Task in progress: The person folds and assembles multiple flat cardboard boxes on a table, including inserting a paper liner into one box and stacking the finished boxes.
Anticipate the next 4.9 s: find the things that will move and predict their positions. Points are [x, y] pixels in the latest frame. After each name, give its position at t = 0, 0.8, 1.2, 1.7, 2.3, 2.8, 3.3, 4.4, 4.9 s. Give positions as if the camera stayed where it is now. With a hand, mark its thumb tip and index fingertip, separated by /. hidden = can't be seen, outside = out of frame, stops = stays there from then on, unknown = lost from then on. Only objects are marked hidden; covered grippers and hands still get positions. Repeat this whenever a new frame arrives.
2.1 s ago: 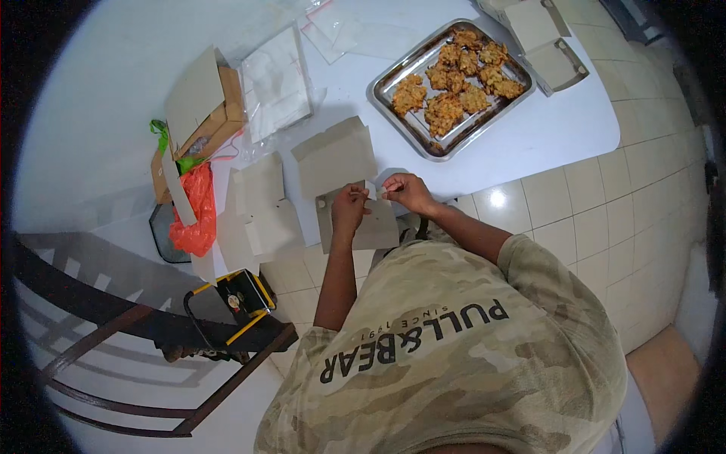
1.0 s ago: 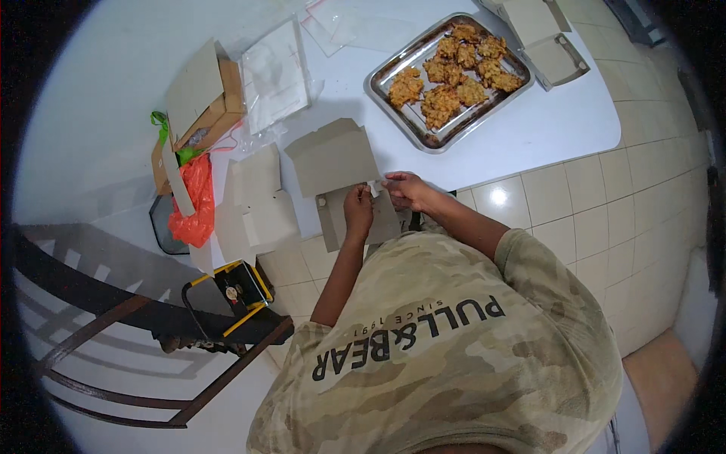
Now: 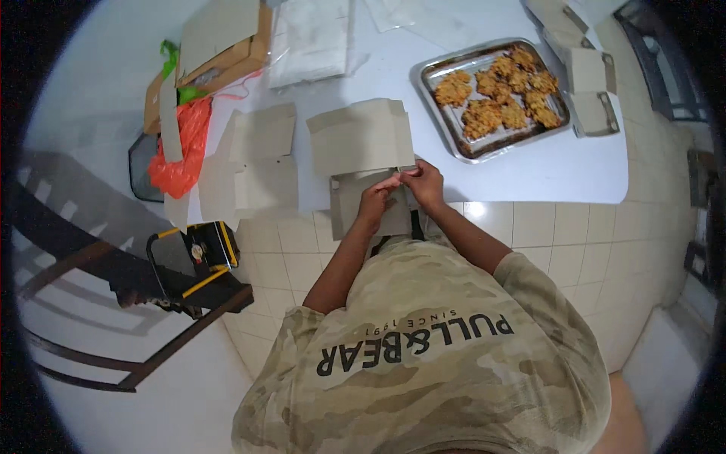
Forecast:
folding cardboard food box: [365, 171] [376, 163] [380, 160] [379, 158] [370, 163] [367, 165] [366, 144] [360, 131] [359, 128]
left hand: [388, 187]/[394, 183] [348, 180]/[341, 181] [405, 178]/[405, 180] [406, 166]/[409, 165] [398, 168]/[400, 171] [341, 180]/[335, 186] [356, 188]/[353, 190] [358, 183]/[361, 189] [358, 179]/[361, 183]
right hand: [400, 176]/[405, 168] [409, 173]/[417, 171] [412, 174]/[419, 170] [413, 170]/[421, 174] [401, 169]/[412, 173] [402, 166]/[413, 168] [363, 222]/[367, 206] [364, 177]/[370, 182] [358, 175]/[365, 176]

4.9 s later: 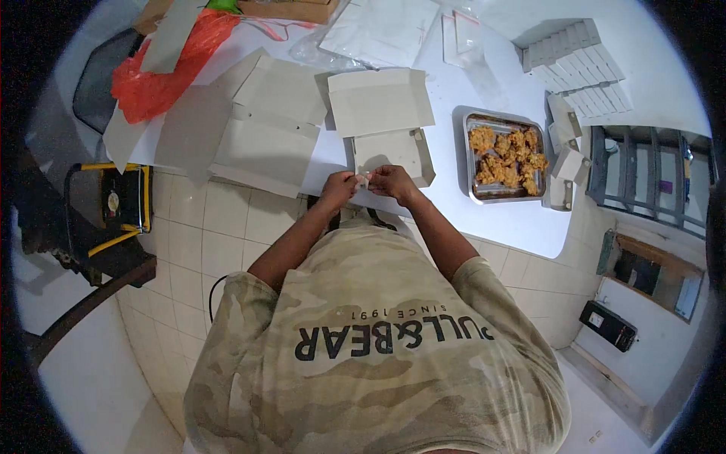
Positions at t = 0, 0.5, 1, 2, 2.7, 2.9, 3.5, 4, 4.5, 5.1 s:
folding cardboard food box: [385, 132] [401, 165] [396, 166] [409, 157] [408, 149] [409, 153] [409, 153] [401, 157] [390, 157] [384, 159]
left hand: [362, 179]/[359, 183] [355, 182]/[345, 180] [346, 174]/[344, 167] [394, 219]/[393, 210] [396, 194]/[386, 196] [405, 197]/[397, 199] [407, 199]/[401, 199] [408, 220]/[409, 202] [393, 209]/[388, 203] [394, 203]/[388, 205]
right hand: [368, 176]/[369, 179] [352, 181]/[351, 183] [349, 175]/[345, 175] [400, 206]/[400, 207] [407, 200]/[402, 203] [409, 200]/[405, 204] [413, 200]/[408, 203] [415, 203]/[410, 207] [406, 204]/[403, 210] [402, 209]/[398, 211]

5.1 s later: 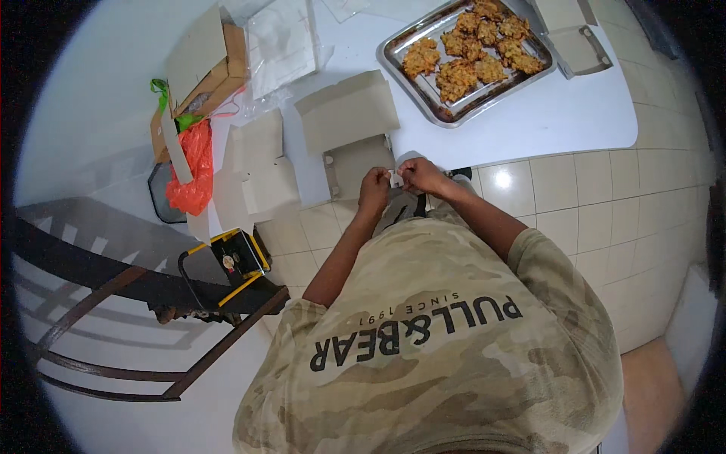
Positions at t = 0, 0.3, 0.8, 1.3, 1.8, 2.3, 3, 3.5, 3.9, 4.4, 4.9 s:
folding cardboard food box: [354, 141] [358, 126] [364, 123] [374, 122] [374, 121] [374, 120] [364, 137] [365, 152] [356, 160] [343, 153] [330, 151]
left hand: [388, 172]/[388, 176] [383, 173]/[384, 169] [398, 170]/[399, 166] [409, 164]/[410, 165] [407, 160]/[406, 165] [396, 162]/[404, 161] [326, 128]/[318, 125] [326, 138]/[317, 129] [314, 132]/[318, 133] [304, 131]/[310, 131] [289, 128]/[296, 124]
right hand: [400, 173]/[401, 177] [401, 164]/[400, 166] [407, 167]/[409, 165] [415, 167]/[417, 163] [409, 165]/[415, 161] [404, 161]/[419, 167] [409, 170]/[421, 171] [303, 112]/[315, 97] [322, 123]/[329, 127] [315, 125]/[320, 124] [303, 126]/[307, 126]

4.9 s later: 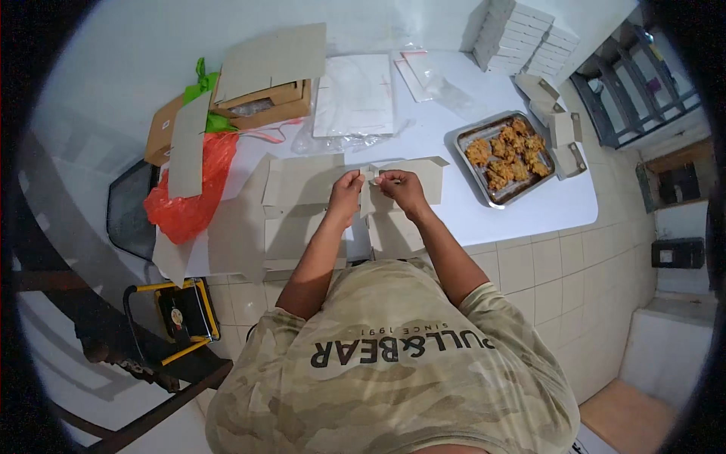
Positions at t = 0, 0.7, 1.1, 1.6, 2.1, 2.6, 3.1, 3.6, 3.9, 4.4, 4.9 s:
folding cardboard food box: [397, 211] [407, 216] [408, 215] [411, 213] [423, 213] [427, 227] [419, 219] [422, 203] [425, 206] [426, 204] [434, 206]
left hand: [364, 177]/[364, 176] [372, 184]/[369, 168] [372, 186]/[371, 167] [381, 183]/[378, 164] [388, 180]/[386, 179] [388, 190]/[384, 190] [368, 193]/[359, 195] [422, 159]/[413, 171] [428, 167]/[420, 172] [427, 170]/[423, 172] [437, 174]/[431, 176]
right hand: [378, 180]/[378, 181] [372, 192]/[375, 189] [378, 182]/[376, 183] [388, 178]/[385, 181] [390, 184]/[387, 187] [395, 196]/[389, 197] [444, 171]/[447, 157] [441, 172]/[439, 161] [448, 172]/[444, 160] [446, 170]/[442, 158] [452, 175]/[448, 167]

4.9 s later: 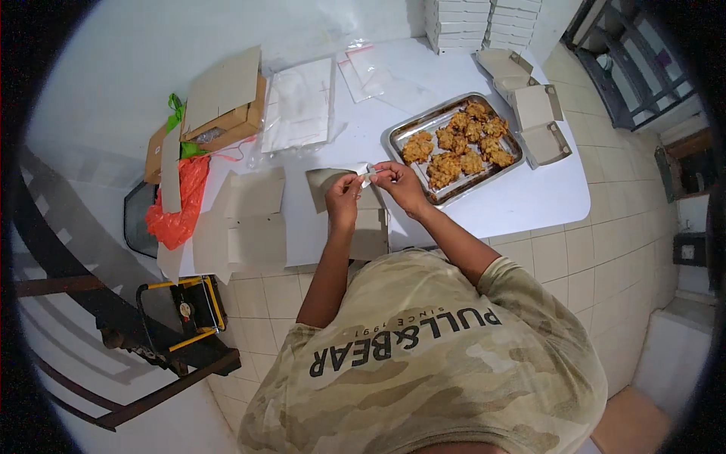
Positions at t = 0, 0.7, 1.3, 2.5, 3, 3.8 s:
folding cardboard food box: [358, 211] [353, 223] [338, 227] [341, 202] [341, 196] [342, 217]
left hand: [360, 178]/[359, 180] [359, 195]/[363, 192] [378, 206]/[374, 200] [388, 206]/[388, 209] [379, 207]/[373, 198] [327, 251]/[317, 243]
right hand: [374, 178]/[373, 169] [370, 195]/[371, 191] [384, 207]/[383, 209] [408, 194]/[411, 197] [419, 106]/[426, 99] [390, 80]/[391, 72]

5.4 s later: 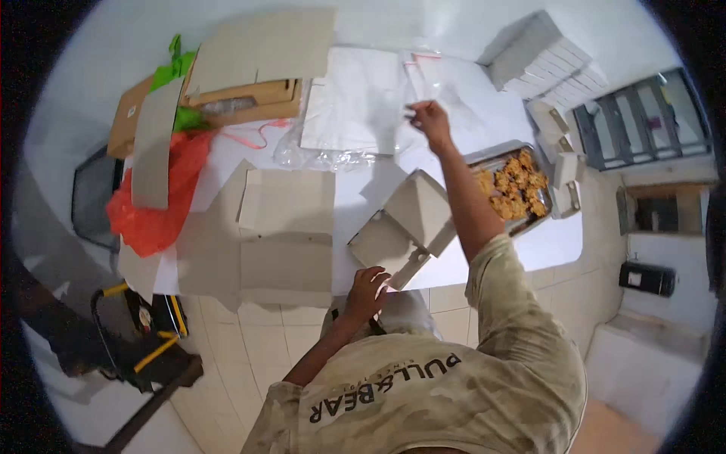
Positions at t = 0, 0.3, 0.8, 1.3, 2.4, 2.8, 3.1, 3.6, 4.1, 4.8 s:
folding cardboard food box: [404, 230] [396, 218] [403, 226] [413, 221] [413, 223] [414, 224] [416, 224] [414, 223] [413, 222] [407, 222]
clear plastic liner sheet: [394, 123] [386, 171] [397, 224] [398, 234] [403, 247] [403, 248] [405, 245] [404, 244] [405, 242] [400, 249]
left hand: [383, 288]/[388, 277] [384, 273]/[390, 269] [389, 279]/[393, 275] [371, 240]/[363, 215] [380, 266]/[369, 244] [381, 267]/[369, 245] [384, 267]/[387, 251] [383, 267]/[386, 250] [383, 268]/[386, 252] [381, 272]/[371, 235]
right hand: [420, 107]/[420, 108] [409, 167]/[409, 156] [425, 239]/[427, 230] [426, 236]/[430, 225] [430, 248]/[440, 240] [426, 260]/[443, 243] [403, 267]/[417, 249] [406, 267]/[423, 249] [404, 263]/[421, 246] [432, 260]/[428, 250]

